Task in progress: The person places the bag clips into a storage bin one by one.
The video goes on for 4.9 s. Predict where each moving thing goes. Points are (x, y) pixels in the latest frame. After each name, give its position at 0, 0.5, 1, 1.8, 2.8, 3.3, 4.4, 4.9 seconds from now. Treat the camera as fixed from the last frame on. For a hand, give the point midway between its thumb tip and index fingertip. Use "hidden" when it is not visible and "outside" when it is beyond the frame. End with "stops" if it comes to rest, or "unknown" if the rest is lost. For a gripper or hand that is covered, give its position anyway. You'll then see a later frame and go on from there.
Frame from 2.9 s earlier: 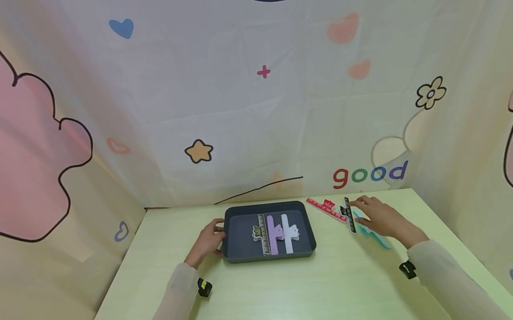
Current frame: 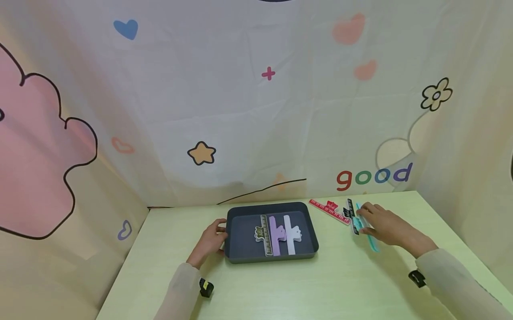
light turquoise bag clip: (366, 228) (354, 222) (335, 216) (310, 210) (280, 210) (264, 215) (245, 231) (245, 235)
right hand: (354, 220) (344, 215) (328, 211) (305, 204) (276, 202) (262, 208) (243, 220) (243, 224)

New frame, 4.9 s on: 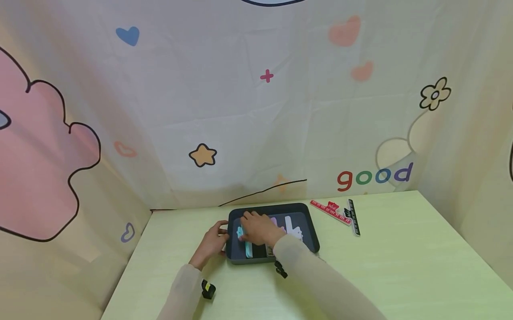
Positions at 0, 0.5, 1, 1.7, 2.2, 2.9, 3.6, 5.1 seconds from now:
right hand: (244, 225) (246, 229) (245, 227) (259, 212) (279, 202) (313, 195) (334, 199) (335, 211)

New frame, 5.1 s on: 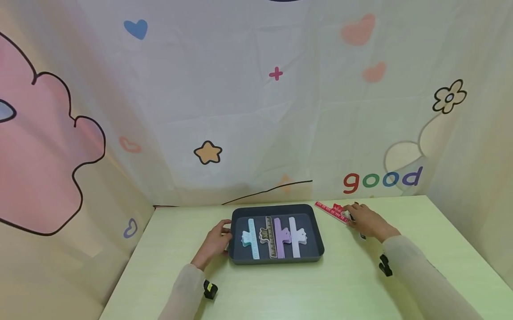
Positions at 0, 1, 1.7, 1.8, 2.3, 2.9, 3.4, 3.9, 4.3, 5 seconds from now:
black printed bag clip: (358, 220) (359, 222) (363, 219) (364, 219) (365, 216) (366, 214) (368, 215) (368, 218) (368, 215) (360, 208)
right hand: (341, 213) (346, 216) (349, 215) (350, 215) (350, 212) (350, 210) (351, 209) (353, 210) (354, 208) (349, 202)

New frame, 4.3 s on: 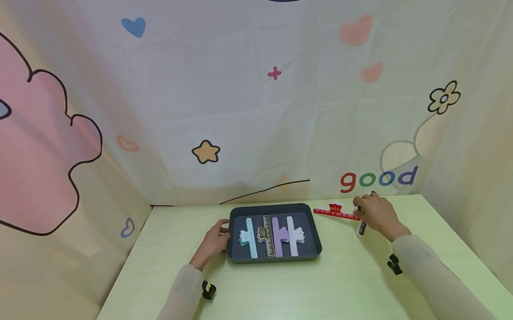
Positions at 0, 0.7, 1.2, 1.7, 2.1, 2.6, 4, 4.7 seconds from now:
black printed bag clip: (365, 214) (357, 207) (350, 204) (342, 204) (334, 203) (323, 203) (297, 227) (296, 233)
right hand: (351, 207) (346, 201) (339, 198) (331, 198) (325, 199) (314, 200) (290, 222) (289, 228)

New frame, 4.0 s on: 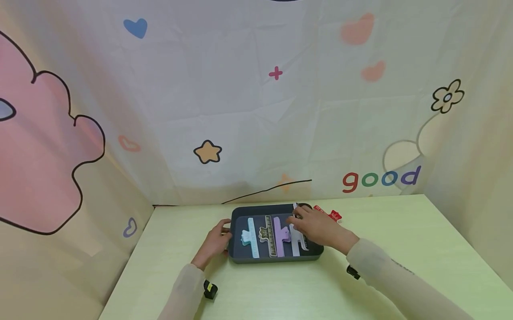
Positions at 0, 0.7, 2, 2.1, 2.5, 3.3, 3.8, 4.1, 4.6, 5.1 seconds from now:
right hand: (291, 222) (290, 228) (309, 208) (312, 208) (323, 206) (332, 209) (331, 212) (331, 215) stops

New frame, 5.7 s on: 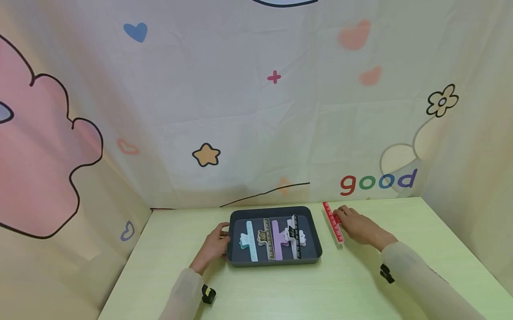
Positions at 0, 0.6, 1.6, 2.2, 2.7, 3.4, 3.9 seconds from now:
red printed bag clip: (333, 221) (333, 215) (307, 210) (290, 211) (280, 217) (276, 231) (274, 237)
right hand: (333, 216) (333, 211) (308, 206) (293, 207) (284, 211) (280, 224) (277, 228)

